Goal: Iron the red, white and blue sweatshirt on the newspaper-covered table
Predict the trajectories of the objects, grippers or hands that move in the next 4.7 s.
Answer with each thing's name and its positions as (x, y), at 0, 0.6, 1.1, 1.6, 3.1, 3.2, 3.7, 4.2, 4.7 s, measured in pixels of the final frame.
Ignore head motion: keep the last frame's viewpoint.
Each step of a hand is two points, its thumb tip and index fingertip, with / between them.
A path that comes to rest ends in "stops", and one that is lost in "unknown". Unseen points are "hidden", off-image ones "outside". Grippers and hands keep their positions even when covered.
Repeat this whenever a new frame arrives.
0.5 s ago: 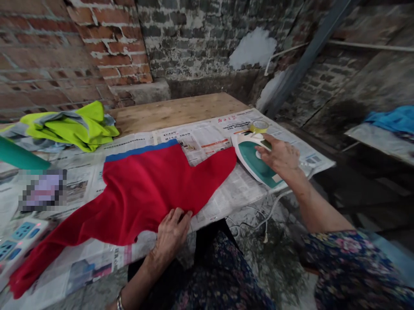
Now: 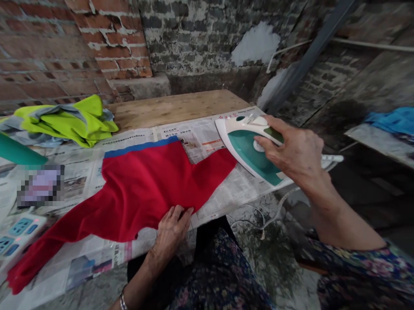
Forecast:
teal and white steam iron: (256, 151) (244, 168) (265, 162) (262, 159) (178, 181) (177, 171) (170, 164) (156, 204) (149, 166)
red sweatshirt with blue hem: (148, 187) (148, 187) (148, 187) (148, 192) (149, 208) stops
left hand: (184, 216)/(193, 207) (184, 215)/(192, 207) (184, 218)/(194, 210) (192, 229)/(197, 222) (194, 243)/(194, 225) (194, 244)/(194, 226) (192, 243)/(192, 223) (192, 244)/(192, 223) (196, 247)/(194, 226)
right hand: (255, 139)/(257, 123) (243, 155)/(243, 145) (262, 146)/(269, 140) (259, 143)/(264, 137) (170, 171)/(177, 164) (168, 162)/(175, 155) (159, 156)/(165, 148) (143, 195)/(149, 185) (135, 157)/(143, 149)

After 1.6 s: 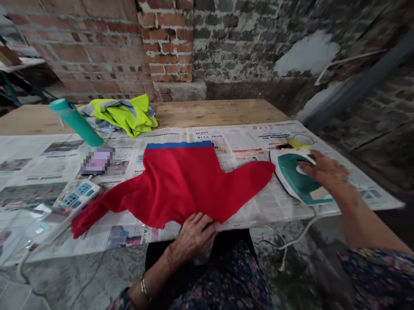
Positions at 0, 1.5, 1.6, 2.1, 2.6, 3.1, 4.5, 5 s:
teal and white steam iron: (299, 177) (205, 180) (204, 170) (199, 162) (183, 196) (180, 160) (203, 167) (179, 201)
red sweatshirt with blue hem: (182, 183) (181, 197) stops
left hand: (211, 229)/(218, 224) (210, 243)/(214, 226) (211, 244)/(214, 227) (208, 243)/(211, 224) (208, 244)/(212, 224) (212, 248)/(213, 227) (218, 250)/(215, 238) (216, 246)/(213, 237)
right hand: (299, 158)/(307, 153) (199, 169)/(205, 164) (198, 160)/(204, 154) (191, 153)/(196, 147) (174, 185)/(179, 177) (170, 150)/(177, 144) (195, 154)/(203, 152) (172, 189)/(177, 184)

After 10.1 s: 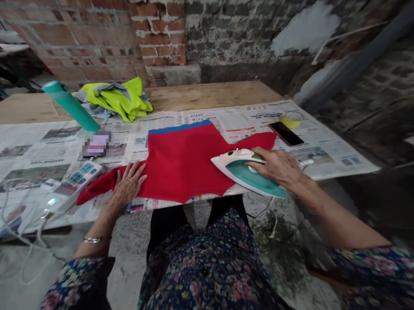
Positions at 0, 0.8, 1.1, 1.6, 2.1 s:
teal and white steam iron: (250, 173) (263, 149) (277, 148) (225, 161) (191, 149)
left hand: (142, 176)/(144, 166) (204, 179)/(206, 167) (204, 180)/(207, 167) (212, 196)/(213, 183) (217, 208)/(219, 190)
right hand: (247, 163)/(245, 154) (267, 138)/(267, 130) (279, 132)/(284, 125) (221, 148)/(218, 138) (183, 138)/(184, 130)

